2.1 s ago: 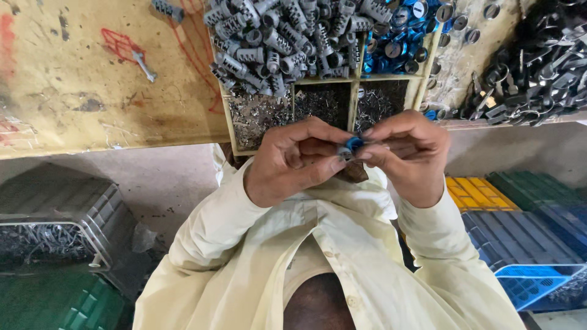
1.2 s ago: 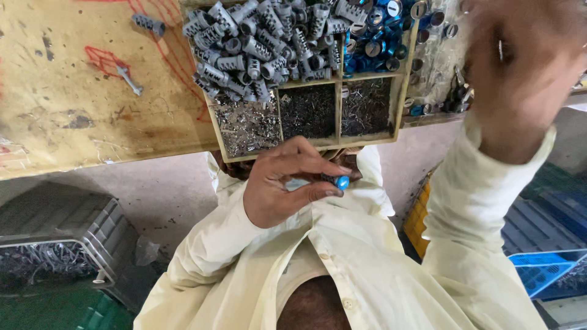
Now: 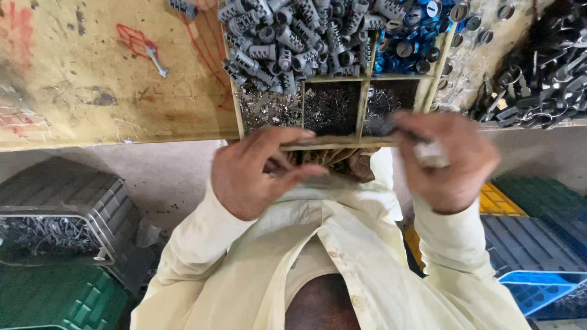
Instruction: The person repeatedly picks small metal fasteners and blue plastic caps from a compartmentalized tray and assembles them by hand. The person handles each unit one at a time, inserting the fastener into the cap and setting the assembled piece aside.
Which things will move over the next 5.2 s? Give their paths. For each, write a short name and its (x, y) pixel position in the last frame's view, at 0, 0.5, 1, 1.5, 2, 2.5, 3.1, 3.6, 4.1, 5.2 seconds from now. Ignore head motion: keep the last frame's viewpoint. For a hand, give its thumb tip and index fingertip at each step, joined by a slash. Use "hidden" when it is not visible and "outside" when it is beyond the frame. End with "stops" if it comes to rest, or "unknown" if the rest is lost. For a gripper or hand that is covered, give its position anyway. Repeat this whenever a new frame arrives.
grey lock cylinder: (415, 102) (536, 27) stops
blue cap: (422, 107) (529, 39) stops
black-headed keys on a ring: (413, 139) (514, 59) stops
small metal shutter piece: hidden hidden hidden (276, 132) (303, 155) (347, 152) (348, 150) (337, 140) (336, 143) (366, 157)
left hand: (314, 169)/(300, 142) (285, 144)/(277, 135) (279, 133)/(272, 128) (275, 138)/(266, 125) (291, 153)/(292, 139) (332, 156)/(340, 145) (333, 154)/(340, 143) (330, 152)/(328, 135) (324, 151)/(329, 140) (354, 165)/(359, 156)
right hand: (405, 130)/(409, 118) (341, 130)/(343, 121) (342, 126)/(345, 118) (335, 134)/(337, 124) (347, 147)/(349, 141) (362, 150)/(358, 149) (360, 150)/(356, 150) (350, 138)/(354, 132) (348, 147)/(352, 138) (405, 121)/(411, 120)

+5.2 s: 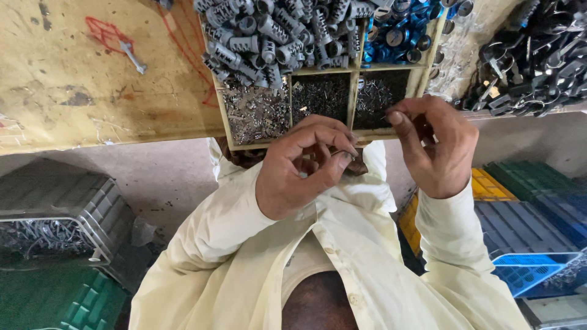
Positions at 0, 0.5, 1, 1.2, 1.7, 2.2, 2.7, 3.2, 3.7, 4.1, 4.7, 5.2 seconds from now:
small metal shutter piece: (353, 155) (361, 142) (338, 145) (305, 152) (312, 157) (317, 153) hidden hidden hidden hidden hidden hidden
grey lock cylinder: hidden hidden hidden hidden (324, 144) (330, 153) (312, 144) (342, 163) (326, 148) (340, 144) (338, 141) (334, 150)
blue cap: hidden hidden hidden hidden hidden hidden hidden hidden hidden hidden (376, 103) (344, 144)
left hand: (341, 163)/(346, 154) (347, 143)/(362, 144) (329, 155)/(335, 148) (301, 160)/(301, 151) (305, 165)/(303, 150) (313, 159)/(302, 151) (309, 151)/(292, 143) (336, 177)/(338, 156) (318, 170)/(323, 148) (331, 162)/(339, 131) (330, 165)/(340, 121) (329, 163)/(335, 137)
right hand: (394, 114)/(400, 113) (362, 144)/(381, 147) (342, 148)/(354, 150) (317, 156)/(320, 158) (329, 148)/(338, 124) (336, 154)/(335, 138) (333, 147)/(318, 134) (328, 170)/(346, 157) (388, 41)/(389, 35) (396, 78)/(402, 71) (382, 115)/(394, 114) (355, 152)/(356, 138)

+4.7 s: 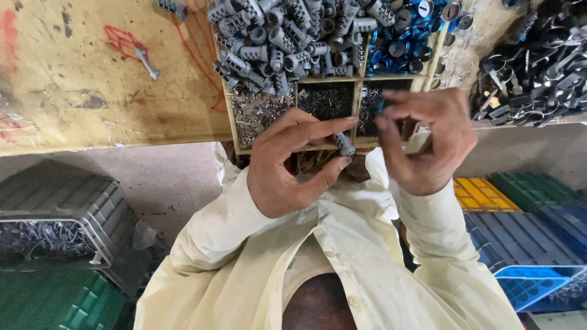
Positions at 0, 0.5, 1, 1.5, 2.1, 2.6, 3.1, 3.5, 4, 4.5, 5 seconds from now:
grey lock cylinder: (528, 23) (528, 23) (528, 23) hidden hidden (337, 114) hidden hidden hidden hidden hidden
blue cap: (523, 36) (523, 36) (523, 36) (449, 78) (368, 125) (336, 126) hidden hidden hidden hidden hidden
black-headed keys on a ring: (507, 57) (507, 57) (507, 57) (506, 64) (381, 147) (337, 152) outside hidden hidden hidden hidden
grey lock cylinder: (344, 144) (340, 152) (336, 192) (333, 166) (326, 160) hidden hidden hidden hidden hidden hidden
blue cap: (381, 107) (350, 147) (344, 196) (345, 169) (340, 161) hidden hidden hidden hidden hidden hidden
small metal shutter piece: hidden hidden hidden hidden hidden hidden hidden hidden (266, 150) (274, 194) (337, 142)
left hand: (336, 167)/(346, 124) (335, 165)/(341, 140) (331, 213)/(337, 193) (333, 180)/(344, 157) (327, 173)/(334, 154) (312, 176)/(321, 164) (280, 186)/(263, 167) (263, 143)/(255, 138) (265, 162)/(255, 149) (275, 191)/(289, 184) (318, 149)/(328, 136)
right hand: (387, 119)/(398, 118) (360, 155)/(361, 141) (350, 192)/(354, 179) (511, 84)/(534, 68) (387, 157)/(414, 150) (340, 171)/(357, 164) (384, 87)/(421, 39) (325, 135)/(319, 125) (326, 147)/(316, 139) (325, 143)/(329, 135) (349, 143)/(350, 140)

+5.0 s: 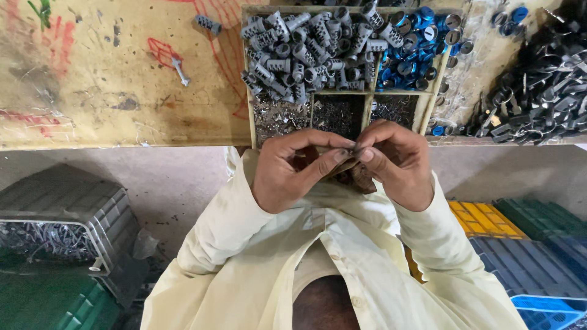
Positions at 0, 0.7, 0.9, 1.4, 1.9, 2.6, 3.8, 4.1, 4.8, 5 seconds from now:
small metal shutter piece: (353, 151) (347, 152) (344, 151) (352, 157) (359, 147) (317, 178) (334, 157) hidden hidden hidden
grey lock cylinder: hidden hidden hidden hidden hidden hidden (341, 157) (352, 138) (350, 156) (364, 162)
blue cap: hidden hidden hidden hidden hidden hidden hidden hidden (404, 96) (372, 157)
left hand: (337, 156)/(347, 145) (336, 161)/(341, 147) (336, 158)/(339, 145) (345, 159)/(349, 156) (345, 151)/(362, 149) (312, 181)/(317, 172) (332, 170)/(323, 156) (340, 162)/(339, 143) (339, 175)/(349, 145) (350, 179)/(362, 152)
right hand: (363, 154)/(364, 151) (351, 154)/(370, 148) (385, 130)/(397, 126) (392, 142)/(407, 138) (368, 150)/(381, 149) (332, 192)/(332, 167) (353, 161)/(352, 148) (352, 148)/(363, 134) (405, 107)/(417, 98) (381, 162)/(387, 149)

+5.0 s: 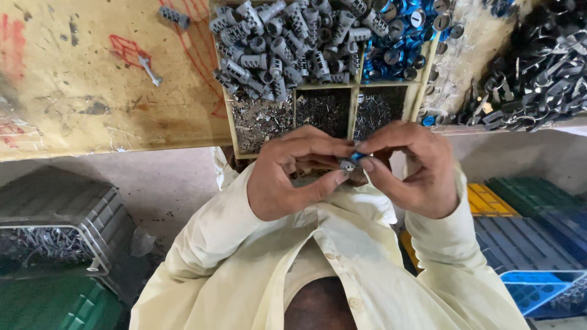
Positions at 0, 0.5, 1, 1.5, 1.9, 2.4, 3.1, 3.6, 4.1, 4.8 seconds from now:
grey lock cylinder: (347, 165) (336, 169) (330, 177) (337, 166) (343, 165) (332, 167) (352, 169) (485, 52) stops
blue cap: (357, 158) (343, 172) (343, 179) (350, 168) (355, 168) (346, 170) (364, 169) (475, 60) stops
black-headed keys on a ring: hidden hidden hidden (505, 91) (474, 87) (383, 169) (381, 171) (465, 78) stops
left hand: (336, 179)/(347, 150) (332, 185)/(339, 157) (335, 189)/(342, 168) (345, 180)/(350, 158) (348, 179)/(357, 158) (336, 179)/(346, 160) (316, 188)/(307, 161) (273, 153)/(273, 139) (264, 152)/(263, 142) (256, 150)/(251, 138)
right hand: (369, 159)/(374, 145) (353, 177)/(351, 159) (395, 134)/(400, 128) (492, 94)/(516, 77) (468, 91)/(490, 70) (387, 175)/(402, 166) (377, 175)/(375, 172) (364, 123)/(365, 118) (329, 139)/(330, 130) (324, 146)/(327, 138)

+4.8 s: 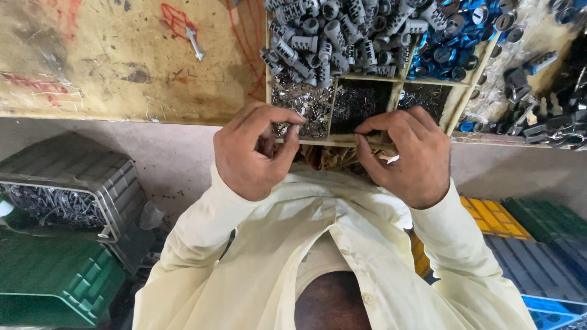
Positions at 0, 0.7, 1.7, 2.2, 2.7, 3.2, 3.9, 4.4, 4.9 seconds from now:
small metal shutter piece: (299, 126) (368, 153) (358, 154) (395, 155) (394, 143) (351, 155) (359, 163) (363, 156) hidden
grey lock cylinder: hidden hidden hidden hidden hidden hidden (371, 155) (372, 158) (359, 143)
left hand: (293, 134)/(292, 119) (352, 158)/(363, 149) (352, 164)/(356, 152) (380, 157)/(387, 152) (378, 143)/(389, 143) (343, 165)/(340, 155) (346, 166)/(349, 154) (357, 168)/(348, 153) (358, 156)/(345, 142)
right hand: (362, 138)/(370, 130) (378, 153)/(375, 147) (404, 126)/(421, 119) (412, 157)/(425, 150) (399, 148)/(418, 146) (368, 168)/(362, 160) (376, 162)/(380, 142) (380, 159)/(381, 144) (379, 151)/(375, 142)

